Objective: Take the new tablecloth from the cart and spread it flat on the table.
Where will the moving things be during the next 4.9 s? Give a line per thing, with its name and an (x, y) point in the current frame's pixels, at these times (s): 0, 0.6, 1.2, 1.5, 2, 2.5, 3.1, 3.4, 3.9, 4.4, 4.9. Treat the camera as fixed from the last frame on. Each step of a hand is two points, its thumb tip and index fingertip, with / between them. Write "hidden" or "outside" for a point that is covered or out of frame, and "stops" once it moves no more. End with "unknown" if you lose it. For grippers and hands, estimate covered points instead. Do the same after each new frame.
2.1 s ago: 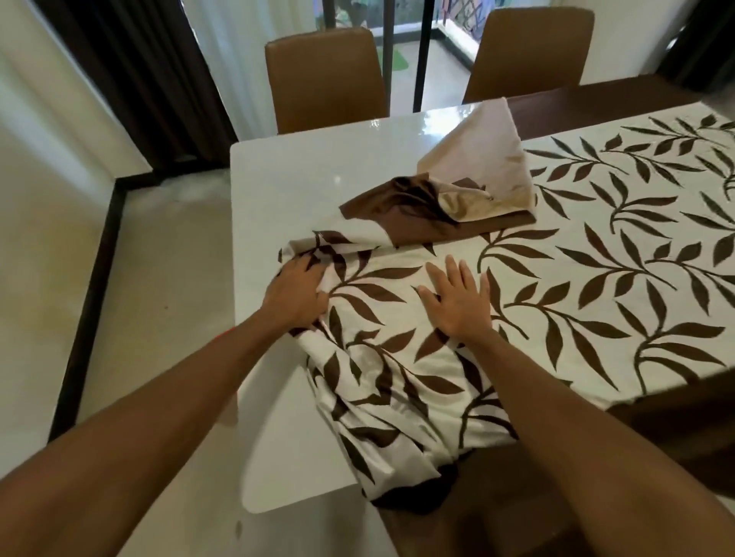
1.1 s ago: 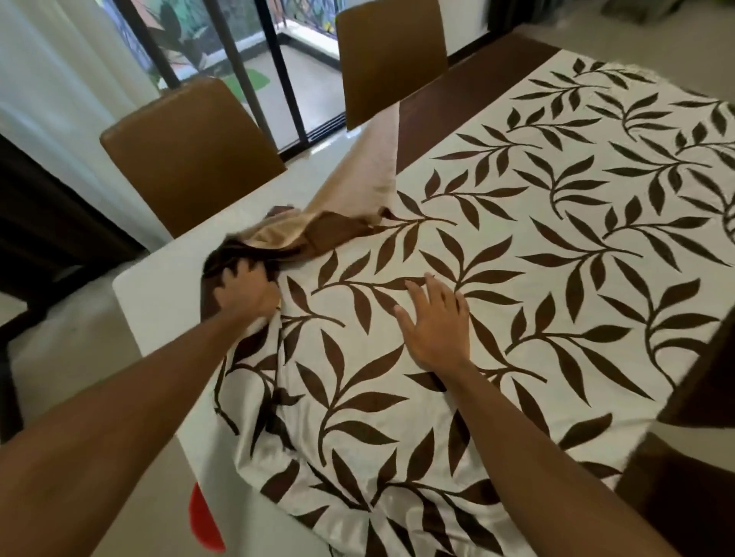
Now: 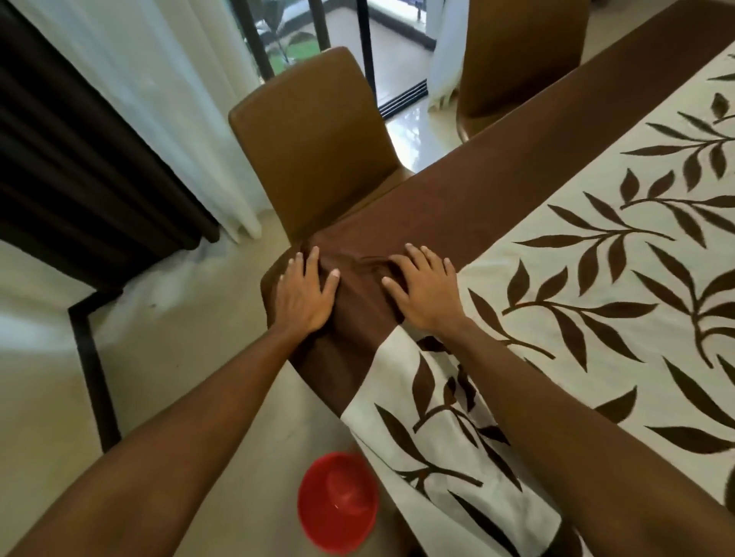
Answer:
brown and white leaf-patterned tablecloth: (597, 310) (568, 309) (558, 316) (573, 316) (592, 287) (585, 293) (567, 342) (559, 337) (562, 340) (665, 417) outside
left hand: (334, 271)/(311, 249) (259, 300)/(275, 316) (266, 315)/(270, 301) (254, 260)/(266, 252) (324, 284)/(306, 263) (253, 309)/(247, 297) (297, 348)/(288, 343) (305, 356)/(319, 355) (253, 344)/(260, 346) (379, 531)/(387, 525) outside
right hand: (388, 275)/(394, 259) (370, 267)/(388, 243) (360, 278)/(374, 255) (370, 263)/(377, 256) (377, 289)/(378, 258) (367, 287)/(379, 257) (355, 330)/(358, 303) (354, 330)/(355, 302) (354, 330)/(357, 303) outside/(452, 514) outside

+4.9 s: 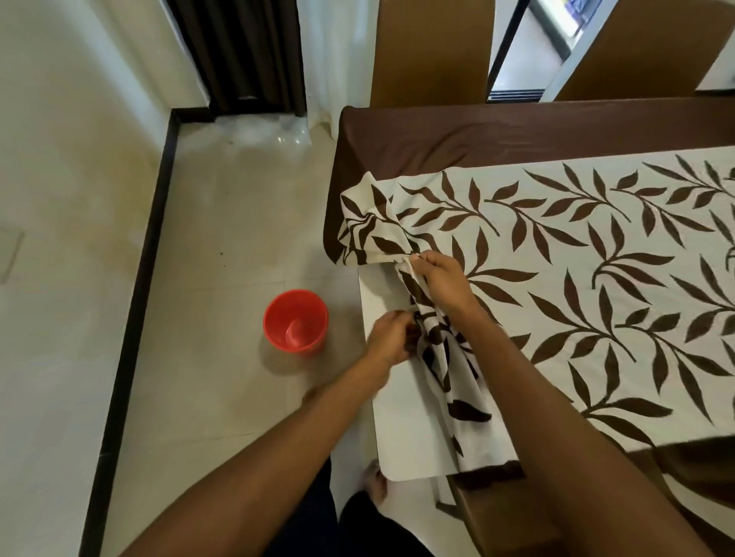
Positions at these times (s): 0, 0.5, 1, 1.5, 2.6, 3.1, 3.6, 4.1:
brown and white leaf-patterned tablecloth: (586, 281) (612, 293) (552, 290) (560, 304) (612, 298) (592, 300) (599, 307) (626, 285)
left hand: (412, 316)/(423, 320) (436, 335)/(440, 344) (238, 394)/(242, 389) (377, 425)/(369, 395) (424, 478)/(422, 417) (364, 469)/(382, 424) (458, 506)/(461, 482) (417, 380)/(389, 345)
right hand: (412, 259)/(417, 278) (423, 264)/(417, 277) (424, 335)/(427, 322) (402, 358)/(399, 342) (455, 403)/(459, 363) (453, 401)/(459, 362) (453, 403)/(459, 365) (514, 355)/(527, 327)

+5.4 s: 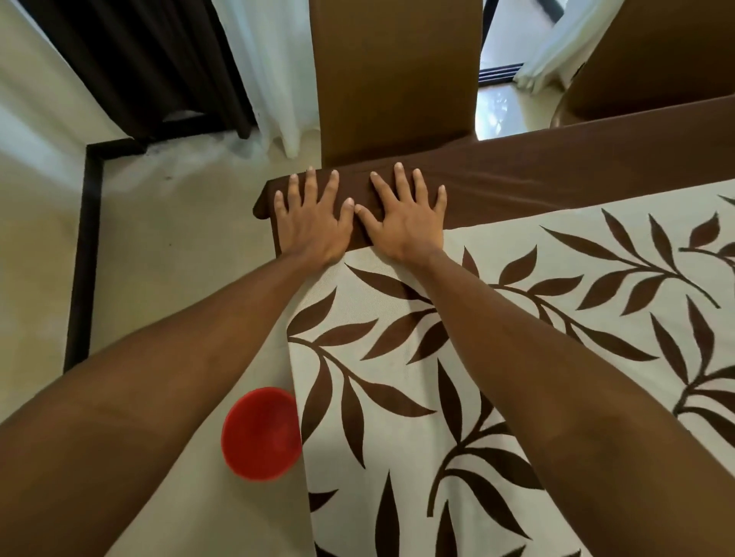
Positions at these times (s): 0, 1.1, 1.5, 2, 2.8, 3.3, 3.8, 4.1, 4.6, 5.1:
brown and white leaf-patterned tablecloth: (574, 356) (586, 402) (681, 491) outside outside outside outside outside outside outside
left hand: (350, 201)/(331, 172) (332, 307)/(315, 270) (374, 548)/(347, 486) outside outside outside outside outside outside outside
right hand: (361, 202)/(377, 173) (348, 322)/(357, 280) outside/(427, 488) outside outside outside outside outside outside outside

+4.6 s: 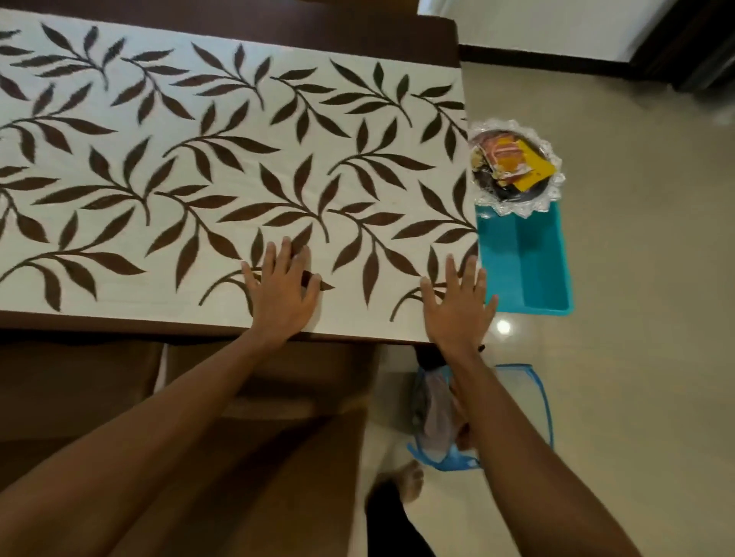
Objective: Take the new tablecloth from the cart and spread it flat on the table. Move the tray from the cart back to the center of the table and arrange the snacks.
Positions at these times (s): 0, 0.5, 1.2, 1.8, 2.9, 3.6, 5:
brown and white leaf-patterned tablecloth: (195, 178) (200, 178) (227, 176) (254, 178) (150, 182) stops
ornate silver tray: (513, 168) (513, 168) (513, 168) (513, 168) (509, 165) (537, 150) (231, 156)
left hand: (315, 276)/(303, 250) (386, 275)/(369, 247) (397, 100)/(381, 84) (409, 54)/(397, 36) (480, 145)/(468, 122) (499, 133)/(487, 109) (131, 157)/(109, 126)
right hand: (427, 282)/(453, 261) (422, 263)/(424, 235) (418, 92)/(423, 74) (422, 32)/(437, 20) (550, 172)/(566, 167) (573, 167)/(594, 159) (313, 133)/(328, 109)

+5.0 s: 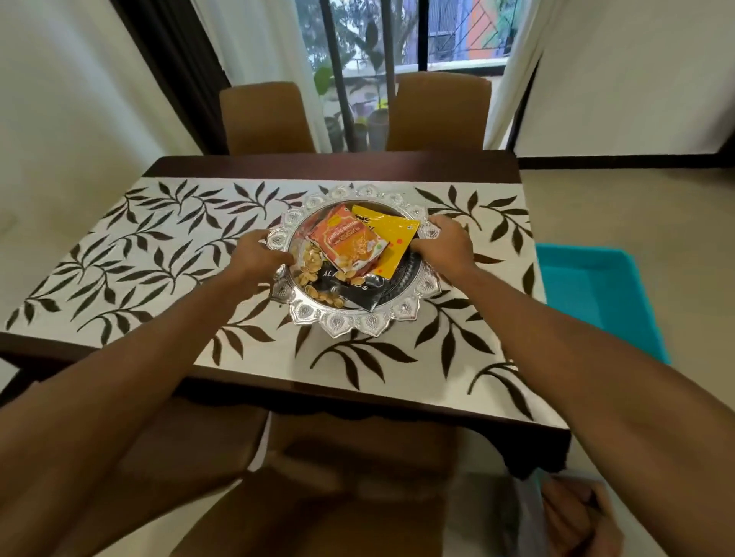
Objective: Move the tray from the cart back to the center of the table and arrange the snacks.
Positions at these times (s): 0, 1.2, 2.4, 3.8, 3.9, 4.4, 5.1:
ornate silver tray: (355, 261) (262, 206) (252, 198) stops
bunch of orange, yellow and black snack packets: (362, 249) (362, 249) (259, 188) (258, 186) (259, 183) (232, 155) (248, 131)
clear bag of nuts: (310, 271) (310, 271) hidden (238, 188) (238, 188) (243, 221) (255, 202)
left hand: (295, 263)/(285, 245) (223, 201)/(221, 182) (254, 194)/(260, 174) (248, 204)/(261, 197) (249, 204)/(261, 198) (239, 193)/(249, 186) (250, 201)/(257, 185)
right hand: (410, 243)/(420, 227) (306, 194)/(323, 189) (266, 192)/(300, 184) (276, 189)/(307, 158) (271, 185)/(313, 164) (263, 152)/(258, 160) (281, 122)/(280, 126)

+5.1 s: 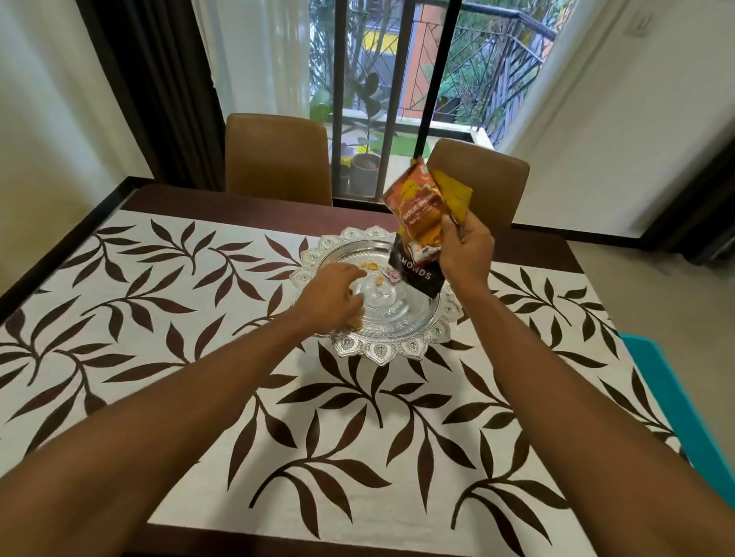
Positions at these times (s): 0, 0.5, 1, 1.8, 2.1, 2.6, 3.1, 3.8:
bunch of orange, yellow and black snack packets: (424, 224) (452, 262) (429, 276) stops
clear bag of nuts: (365, 293) (352, 303) (354, 311) (350, 305) (345, 307) (340, 314) (341, 316) (343, 320)
left hand: (364, 293)/(364, 270) (394, 285)/(391, 259) (380, 279)/(380, 267) (342, 287)/(344, 280) (340, 279)/(354, 260) (341, 298)/(336, 302) (343, 302)/(334, 308) (358, 298)/(333, 312)
right hand: (446, 212)/(437, 213) (476, 249)/(472, 242) (447, 271)/(477, 229) (367, 284)/(358, 271) (353, 288)/(347, 286) (350, 314)/(347, 314) (344, 311)/(346, 318) (348, 310)/(354, 323)

